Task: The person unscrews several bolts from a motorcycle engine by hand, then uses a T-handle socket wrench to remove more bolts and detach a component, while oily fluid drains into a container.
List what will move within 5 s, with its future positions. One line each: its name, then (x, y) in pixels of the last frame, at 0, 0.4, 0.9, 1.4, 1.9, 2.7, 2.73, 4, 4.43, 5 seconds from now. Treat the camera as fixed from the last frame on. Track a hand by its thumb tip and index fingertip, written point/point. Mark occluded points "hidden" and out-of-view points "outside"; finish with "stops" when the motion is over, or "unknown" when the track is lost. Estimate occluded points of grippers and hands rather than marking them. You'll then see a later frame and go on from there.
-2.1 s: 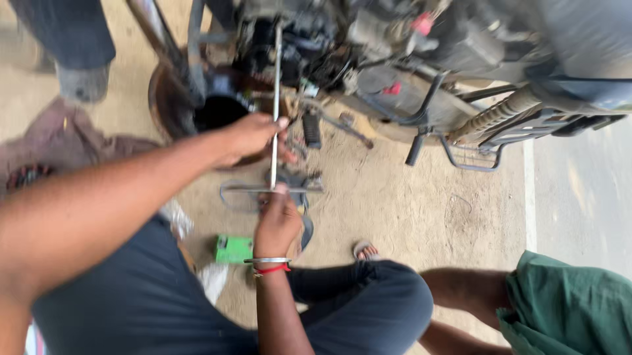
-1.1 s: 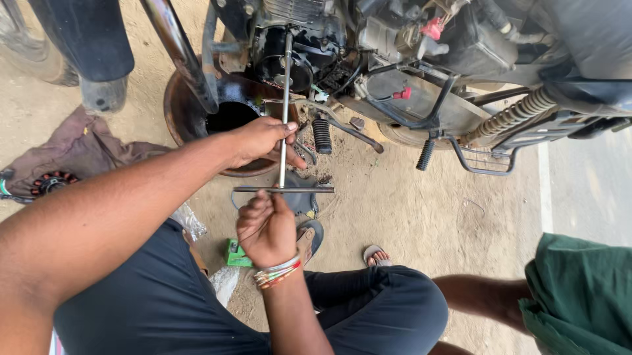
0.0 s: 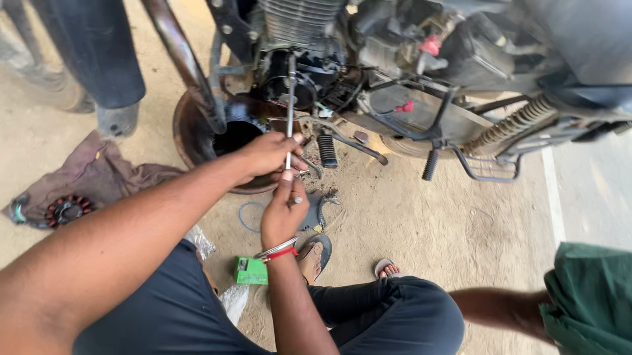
steel T-handle socket wrench: (289, 126) (305, 121) (301, 123) (331, 135) (330, 126) (338, 130) (340, 133) (352, 137) (346, 145) (327, 150)
left hand: (302, 129)/(299, 150) (326, 196)/(301, 149) (344, 183)/(289, 141) (342, 194)/(339, 150) (336, 170)/(338, 170) (342, 144)/(345, 153) (343, 148)/(347, 156) (343, 177)/(350, 182) (366, 186)/(336, 168) (328, 167)/(329, 174)
right hand: (288, 172)/(276, 174) (295, 189)/(278, 188) (283, 177)/(270, 173) (318, 189)/(322, 181) (311, 180)/(318, 170) (334, 180)/(324, 188) (336, 182)/(327, 190) (348, 182)/(339, 193) (329, 184)/(322, 187) (322, 196)/(314, 210)

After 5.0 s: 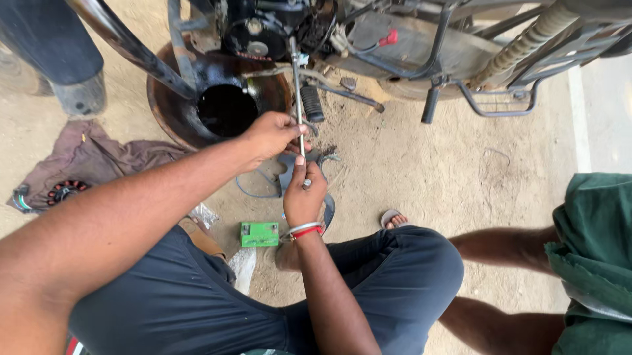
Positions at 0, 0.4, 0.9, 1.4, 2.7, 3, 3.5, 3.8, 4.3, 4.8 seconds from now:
left hand: (304, 127)/(307, 135) (303, 124)/(306, 133) (302, 131)/(306, 137) (313, 141)/(316, 149) (313, 139)/(313, 149) (312, 139)/(314, 150) (314, 132)/(315, 146) (311, 131)/(314, 145) (308, 131)/(310, 144) (308, 122)/(312, 137)
right hand: (301, 159)/(296, 175) (297, 154)/(295, 167) (303, 147)/(290, 160) (315, 188)/(305, 189) (306, 167)/(303, 169) (317, 167)/(300, 164) (315, 179)/(301, 184) (323, 169)/(307, 169) (310, 175)/(301, 183) (319, 179)/(301, 187)

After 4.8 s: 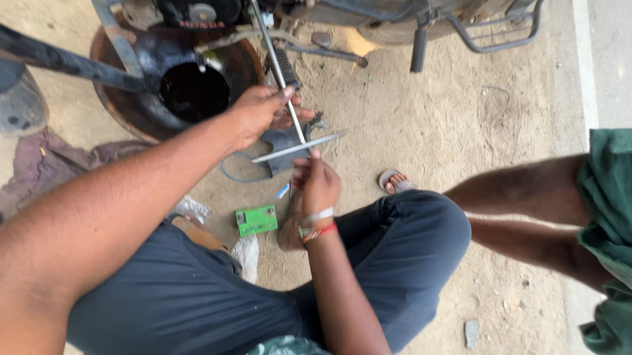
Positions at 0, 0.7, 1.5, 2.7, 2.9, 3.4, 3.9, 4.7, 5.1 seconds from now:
steel T-handle socket wrench: (278, 73) (281, 78) (274, 68) (279, 68) (276, 66) (277, 89) (277, 84) (278, 89) (282, 88)
left hand: (291, 89)/(298, 104) (289, 89)/(297, 105) (284, 80)/(293, 95) (296, 97)/(296, 103) (301, 94)/(299, 107) (277, 102)/(277, 108) (278, 96)/(281, 101) (291, 108)/(293, 114) (295, 114)/(298, 122)
right hand: (314, 150)/(296, 162) (305, 142)/(298, 152) (304, 114)/(286, 127) (294, 110)/(290, 125) (280, 125)/(286, 135) (287, 138)/(283, 157) (286, 133)/(291, 146) (297, 158)/(302, 155) (287, 173)/(321, 159)

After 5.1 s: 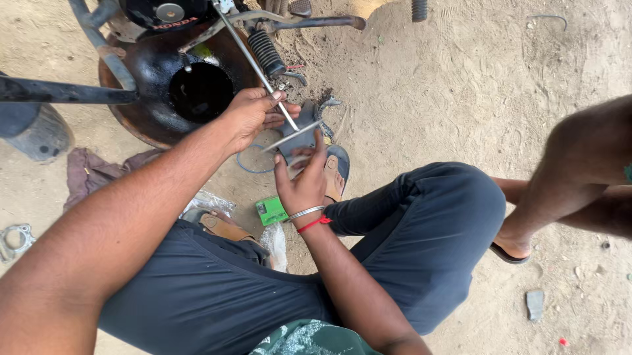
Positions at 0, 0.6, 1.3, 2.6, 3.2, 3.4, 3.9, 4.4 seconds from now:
left hand: (281, 93)/(287, 102) (275, 94)/(281, 101) (272, 90)/(278, 98) (274, 96)/(283, 105) (271, 89)/(278, 100) (269, 86)/(276, 97) (270, 83)/(278, 92) (268, 58)/(257, 53)
right hand: (280, 160)/(315, 137) (294, 148)/(301, 143) (271, 161)/(315, 131) (295, 136)/(275, 139) (298, 152)/(294, 161) (296, 147)/(299, 148) (269, 111)/(277, 104) (290, 100)/(281, 110)

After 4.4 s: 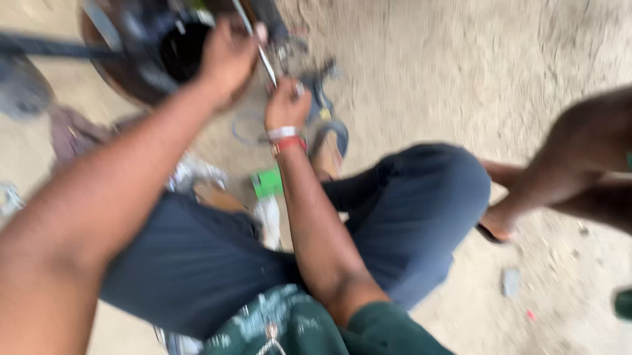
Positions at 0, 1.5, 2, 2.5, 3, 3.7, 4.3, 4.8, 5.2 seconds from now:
steel T-handle socket wrench: (255, 37) (250, 32) (242, 56) (247, 36) (247, 29) (246, 35) (259, 23) (257, 4) outside
left hand: (261, 34)/(250, 29) (281, 69)/(288, 85) (261, 76)/(272, 85) (262, 58)/(276, 62) (264, 64)/(286, 60) (257, 56)/(272, 53) (262, 33)/(282, 30) (282, 54)/(302, 44) (323, 38)/(328, 30)
right hand: (286, 80)/(277, 91) (279, 85)/(281, 96) (263, 116)/(269, 122) (263, 91)/(269, 100) (272, 88)/(280, 103) (263, 97)/(275, 110) (270, 81)/(286, 92) (282, 65)/(288, 79) (334, 38)/(319, 63)

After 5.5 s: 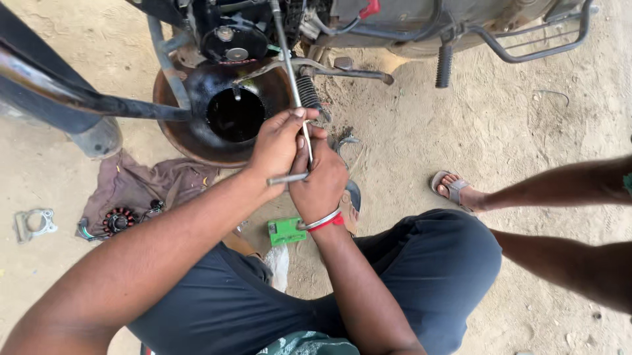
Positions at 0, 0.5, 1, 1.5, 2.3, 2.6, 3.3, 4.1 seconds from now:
steel T-handle socket wrench: (294, 89) (271, 91) (275, 70) (259, 85) (239, 95) (239, 96) (201, 104) (199, 102)
left hand: (301, 112)/(315, 116) (271, 100)/(296, 107) (281, 128)/(300, 120) (271, 116)/(290, 121) (248, 127)/(281, 135) (235, 149)/(256, 136) (218, 118)/(227, 115) (215, 116)/(225, 117)
right hand: (301, 141)/(306, 147) (275, 144)/(288, 149) (288, 131)/(290, 141) (275, 142)/(279, 137) (248, 149)/(256, 148) (256, 147)/(259, 152) (214, 161)/(226, 165) (213, 165)/(222, 173)

